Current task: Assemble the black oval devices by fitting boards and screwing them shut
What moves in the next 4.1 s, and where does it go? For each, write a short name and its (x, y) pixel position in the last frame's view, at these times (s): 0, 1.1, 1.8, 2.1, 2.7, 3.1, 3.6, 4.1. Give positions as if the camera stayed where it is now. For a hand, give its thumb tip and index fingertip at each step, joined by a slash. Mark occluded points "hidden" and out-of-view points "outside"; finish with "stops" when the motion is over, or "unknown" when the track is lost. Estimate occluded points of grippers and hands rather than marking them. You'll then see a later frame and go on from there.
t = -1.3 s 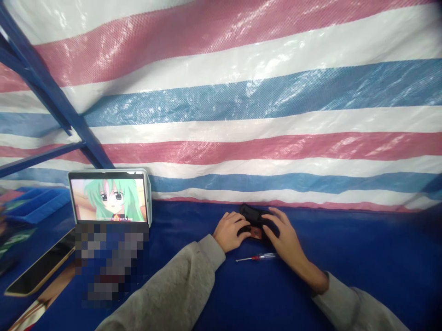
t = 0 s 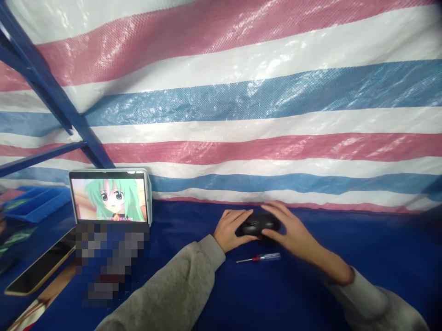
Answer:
black oval top shell: (258, 222) (258, 231) stops
left hand: (258, 239)/(253, 211) (253, 246)/(251, 207) (254, 246)/(253, 210) (254, 245)/(253, 210) (254, 246)/(254, 211) (254, 245)/(254, 212) (256, 242)/(254, 212) (257, 237)/(258, 221)
right hand: (265, 227)/(262, 209) (264, 241)/(253, 221) (264, 240)/(253, 222) (264, 239)/(253, 223) (264, 238)/(253, 224) (264, 238)/(252, 224) (267, 238)/(255, 219) (267, 221)/(262, 215)

